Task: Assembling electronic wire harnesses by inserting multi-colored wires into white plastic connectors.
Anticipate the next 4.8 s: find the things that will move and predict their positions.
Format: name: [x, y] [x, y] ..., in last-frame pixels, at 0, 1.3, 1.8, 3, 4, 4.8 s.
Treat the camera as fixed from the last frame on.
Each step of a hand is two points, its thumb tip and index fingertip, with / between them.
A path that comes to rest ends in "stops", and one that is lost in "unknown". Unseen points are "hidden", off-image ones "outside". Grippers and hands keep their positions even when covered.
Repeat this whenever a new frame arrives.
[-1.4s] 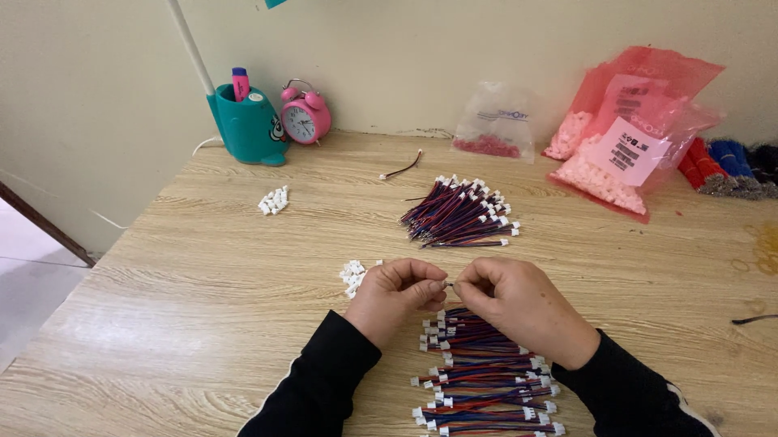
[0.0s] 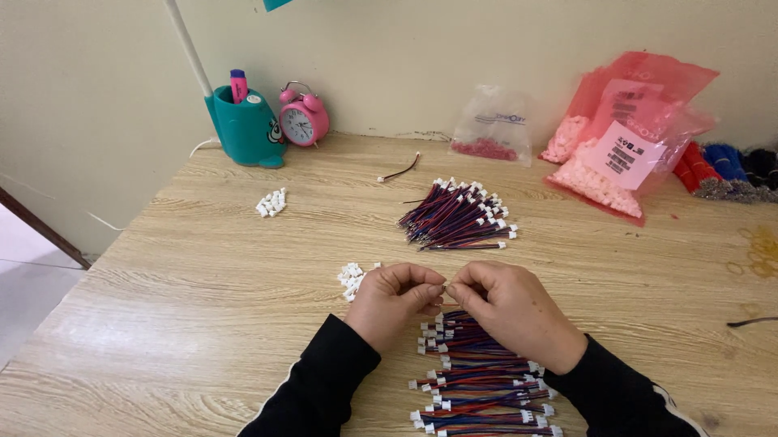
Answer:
multi-colored wire harness: [447, 286] [442, 280] [444, 281] [444, 281] [485, 301] [443, 297]
multi-colored wire harness: [467, 246] [467, 246] [467, 246] [467, 246] [475, 238] [440, 273]
left hand: [439, 288]/[440, 283] [428, 279]/[432, 272] [429, 281]/[432, 276] [432, 281]/[434, 276] [480, 333]/[478, 303] [447, 279]/[456, 252]
right hand: [453, 288]/[459, 299] [455, 284]/[457, 290] [458, 286]/[464, 294] [447, 289]/[456, 287] [506, 236]/[507, 235] [458, 277]/[444, 259]

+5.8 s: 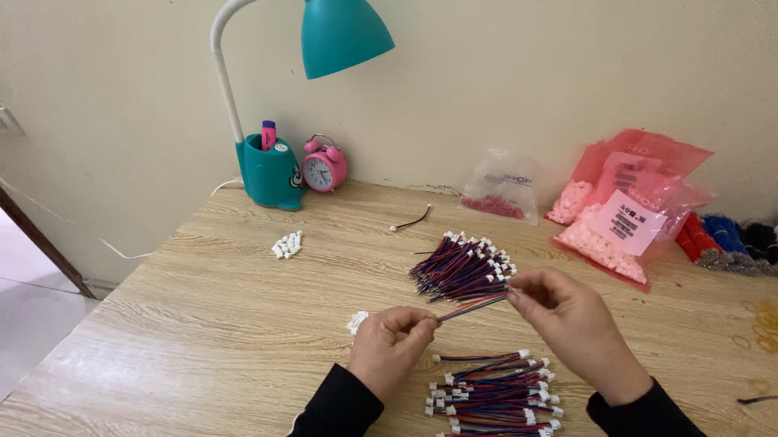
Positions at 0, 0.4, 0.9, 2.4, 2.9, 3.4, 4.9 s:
multi-colored wire harness: [472, 307] [453, 341] [458, 327] [450, 332] stops
left hand: [433, 323]/[437, 330] [447, 347]/[449, 358] [445, 333]/[444, 334] [438, 326]/[441, 336] [435, 323]/[442, 328] [442, 326]/[444, 330] [443, 329]/[442, 335]
right hand: [511, 299]/[508, 286] [457, 347]/[453, 340] [467, 326]/[479, 340] [454, 333]/[451, 339] [457, 333]/[455, 339] [456, 333]/[452, 339] [458, 337]/[462, 349]

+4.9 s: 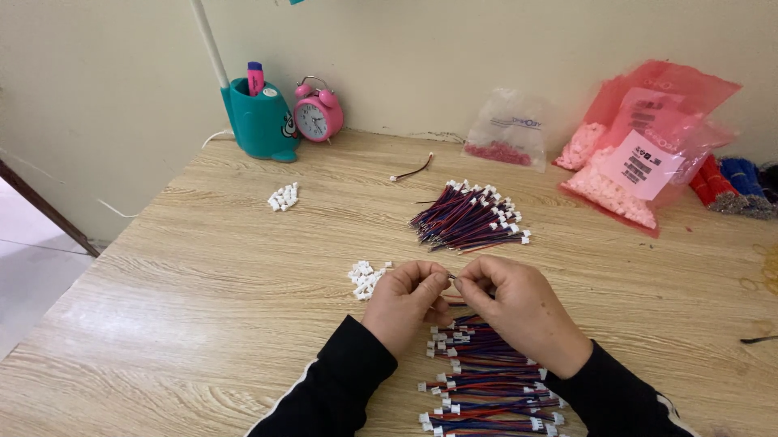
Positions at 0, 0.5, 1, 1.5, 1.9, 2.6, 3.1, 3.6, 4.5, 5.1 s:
multi-colored wire harness: [453, 278] [450, 281] [456, 286] [452, 287] [452, 287] [464, 264] [461, 272] [461, 274] [463, 280] [460, 283]
white plastic connector: hidden hidden hidden hidden hidden [432, 248] [444, 271] [447, 275] [449, 281] [448, 285]
left hand: [446, 275]/[445, 281] [442, 275]/[442, 282] [377, 231]/[381, 228] [405, 268]/[400, 257] [395, 262]/[390, 258] [431, 245]/[429, 247] [435, 269]/[447, 264] [439, 273]/[452, 266] stops
right hand: [461, 282]/[465, 294] [455, 284]/[460, 293] [461, 286]/[460, 289] [457, 288]/[454, 292] [456, 288]/[454, 292] [465, 267]/[471, 279] [462, 275]/[469, 290] [466, 276]/[472, 286] [466, 276]/[468, 280] [459, 280]/[460, 286]

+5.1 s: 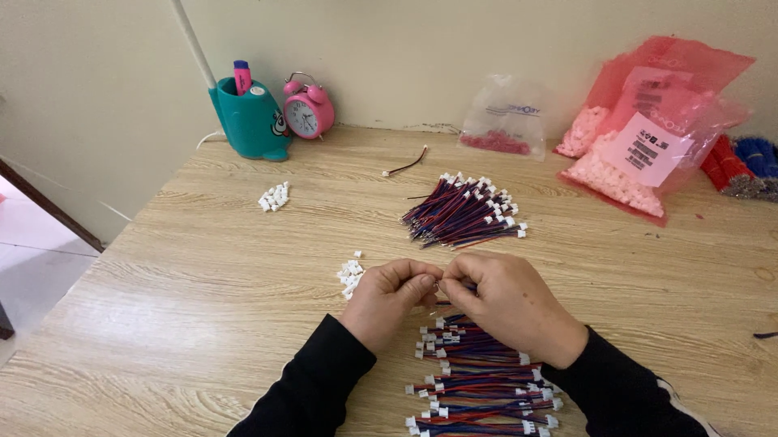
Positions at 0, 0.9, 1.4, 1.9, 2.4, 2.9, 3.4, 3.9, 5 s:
multi-colored wire harness: [447, 283] [440, 275] [440, 275] [436, 274] [480, 300] [488, 307] [453, 309] stops
multi-colored wire harness: hidden hidden hidden hidden [481, 237] [479, 240] [465, 226] [437, 269] [440, 269]
multi-colored wire harness: hidden hidden hidden hidden [478, 242] [483, 249] [445, 267] stops
white plastic connector: [438, 284] [431, 275] [431, 275] [429, 273] [427, 283] [426, 294] [424, 306] stops
left hand: [430, 276]/[439, 269] [424, 272]/[427, 258] [423, 274]/[426, 257] [424, 272]/[425, 256] [450, 298]/[450, 292] [462, 318]/[467, 300] [435, 270]/[421, 236] [446, 280]/[442, 257] [437, 275]/[442, 273]
right hand: [445, 280]/[447, 286] [448, 280]/[459, 286] [448, 280]/[457, 287] [439, 280]/[446, 278] [521, 241]/[518, 230] [512, 245]/[514, 237] [504, 224]/[502, 205] [451, 269]/[446, 244] [455, 271]/[447, 248]

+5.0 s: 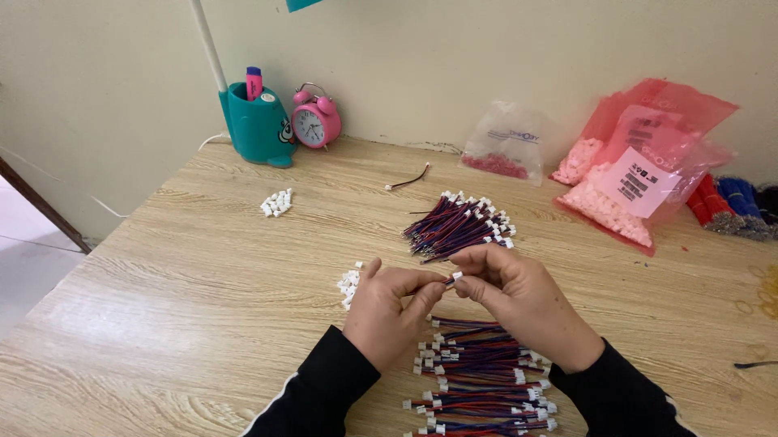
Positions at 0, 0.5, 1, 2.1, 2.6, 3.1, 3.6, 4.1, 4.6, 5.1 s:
multi-colored wire harness: [445, 283] [451, 262] [444, 278] [445, 277] [441, 285] stops
left hand: [442, 288]/[446, 286] [416, 273]/[422, 273] [421, 283]/[421, 294] [429, 274]/[431, 280] [430, 280]/[431, 287] stops
right hand: [459, 285]/[452, 262] [481, 264]/[481, 238] [454, 279]/[455, 265] [456, 278]/[452, 284] [447, 288]/[454, 299] [452, 280]/[448, 291] [451, 284]/[454, 298] [451, 283]/[451, 293] [452, 285]/[455, 298] [452, 286]/[457, 302]

